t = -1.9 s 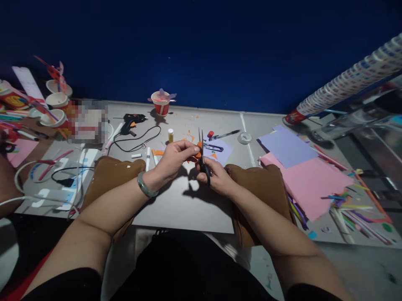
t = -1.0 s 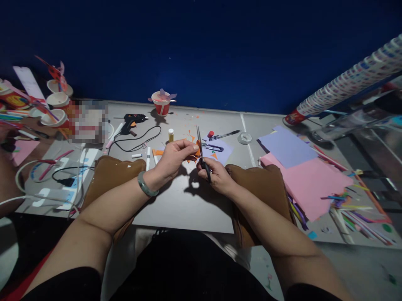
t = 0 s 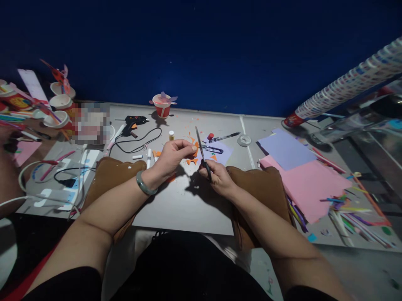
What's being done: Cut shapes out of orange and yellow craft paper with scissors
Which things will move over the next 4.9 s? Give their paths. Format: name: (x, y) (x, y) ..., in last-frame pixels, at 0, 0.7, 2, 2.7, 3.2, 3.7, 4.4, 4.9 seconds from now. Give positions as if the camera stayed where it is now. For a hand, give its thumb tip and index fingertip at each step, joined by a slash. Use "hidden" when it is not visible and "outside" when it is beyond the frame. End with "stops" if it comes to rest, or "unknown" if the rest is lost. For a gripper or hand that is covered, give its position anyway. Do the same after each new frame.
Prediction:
black-handled scissors: (203, 159) (190, 190) stops
left hand: (197, 147)/(192, 150) (174, 154)/(172, 155) (170, 173)/(170, 174) (167, 173)/(167, 173) (170, 168)/(171, 168) (173, 168)/(175, 167) (176, 163)/(178, 161) (177, 162)/(178, 161)
right hand: (197, 168)/(206, 174) (199, 198)/(196, 186) (180, 122)/(179, 116) (185, 177)/(178, 163) (187, 181)/(182, 175) (177, 116)/(181, 106) (159, 91)/(169, 97) unknown

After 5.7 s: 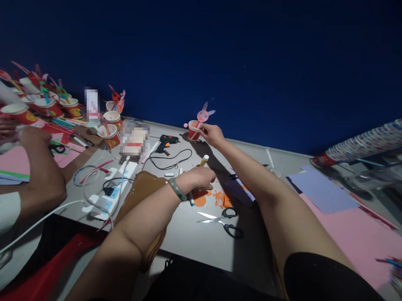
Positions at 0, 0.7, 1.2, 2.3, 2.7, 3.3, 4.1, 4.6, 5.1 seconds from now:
black-handled scissors: (221, 220) (221, 220) (221, 220) (221, 220) (221, 220) (221, 220) (204, 232) (209, 233) (209, 232)
jagged orange paper scraps: (222, 200) (222, 200) (222, 200) (222, 200) (222, 200) (222, 200) (208, 198) stops
left hand: (209, 186)/(208, 186) (210, 186)/(211, 183) (210, 186)/(210, 184) (206, 173)/(204, 175) (204, 186)/(206, 184) (201, 193)/(201, 191) (197, 182)/(198, 181) (189, 200)/(193, 194) (191, 190)/(193, 190)
right hand: (198, 130)/(198, 130) (204, 127)/(206, 129) (204, 122)/(208, 123) (231, 149)/(229, 149) (243, 217)/(236, 208) (214, 273)/(211, 231) (199, 233)/(208, 200) (218, 243)/(215, 228) (214, 243)/(214, 230)

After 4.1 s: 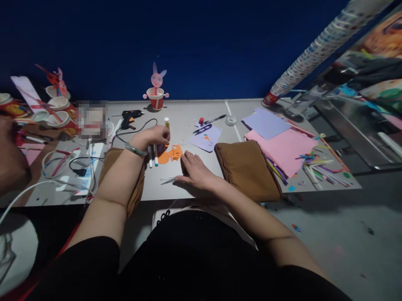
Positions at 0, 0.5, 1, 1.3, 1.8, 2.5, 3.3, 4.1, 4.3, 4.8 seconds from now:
black-handled scissors: (178, 179) (182, 178) (182, 178) (172, 178) (169, 181) stops
left hand: (165, 143)/(166, 143) (160, 160)/(165, 155) (160, 151)/(164, 151) (155, 141)/(157, 140) (153, 140)/(154, 137) (156, 137)/(153, 139) (158, 147)/(159, 144) (159, 147)/(160, 147) (158, 147)/(159, 146) (159, 130)/(155, 126)
right hand: (172, 179)/(178, 155) (189, 182)/(185, 173) (186, 184)/(186, 176) (176, 186)/(177, 177) (174, 172)/(175, 159) (179, 170)/(176, 156) (179, 171)/(181, 173) (177, 181)/(181, 178) stops

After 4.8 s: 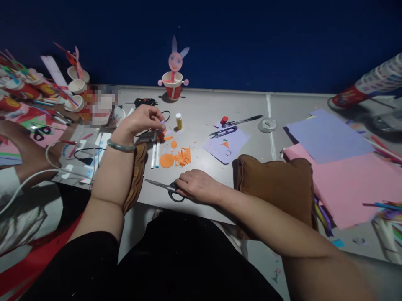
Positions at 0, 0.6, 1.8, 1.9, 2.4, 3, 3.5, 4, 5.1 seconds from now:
jagged orange paper scraps: (183, 157) (183, 157) (182, 161) (184, 162) (185, 164) (186, 167) (185, 166) (195, 173) (195, 173)
left hand: (165, 129)/(162, 123) (166, 140)/(168, 134) (165, 130)/(166, 129) (165, 130)/(166, 129) (166, 129)/(167, 130) (162, 129)/(162, 129) (173, 153)/(173, 151) (185, 159)/(183, 160) (179, 161)/(180, 162)

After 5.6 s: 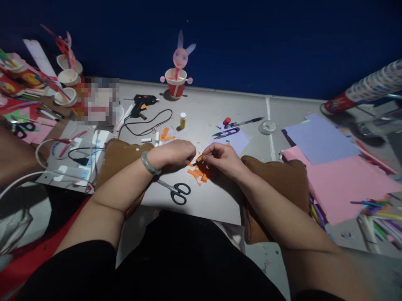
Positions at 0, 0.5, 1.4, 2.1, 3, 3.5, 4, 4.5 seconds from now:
jagged orange paper scraps: (199, 173) (199, 173) (199, 173) (199, 173) (190, 171) (192, 172) (197, 165) (197, 163)
small orange paper piece: (200, 158) (200, 153) (203, 146) (204, 152) (171, 134) hidden hidden hidden
left hand: (187, 161)/(188, 162) (192, 150)/(194, 149) (200, 148)/(200, 144) (202, 154)/(205, 150) (170, 136)/(168, 135) (175, 132)/(171, 133) (194, 158)/(192, 159) (189, 154)/(187, 155)
right hand: (201, 158)/(204, 155) (202, 153)/(207, 151) (203, 147)/(208, 146) (201, 152)/(204, 134) (191, 171)/(193, 172) (193, 165)/(196, 169) (196, 157)/(199, 159) (195, 158)/(200, 154)

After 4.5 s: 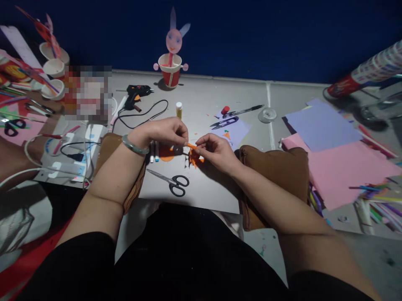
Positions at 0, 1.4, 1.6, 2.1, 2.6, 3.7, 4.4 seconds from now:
jagged orange paper scraps: (194, 154) (186, 162) (187, 164) (189, 170) (207, 172) stops
small red cap: (225, 110) (225, 110) (225, 110) (225, 110) (225, 110) (225, 110) (208, 124)
left hand: (186, 146)/(184, 147) (160, 124)/(156, 117) (161, 120)/(159, 117) (157, 121)/(159, 120) (171, 96)/(165, 104) (206, 168)/(204, 159) (200, 170)/(195, 165)
right hand: (193, 149)/(197, 145) (204, 172)/(196, 169) (208, 178)/(200, 172) (190, 173)/(189, 161) (209, 149)/(209, 148) (236, 116)/(231, 106) (210, 128)/(206, 121)

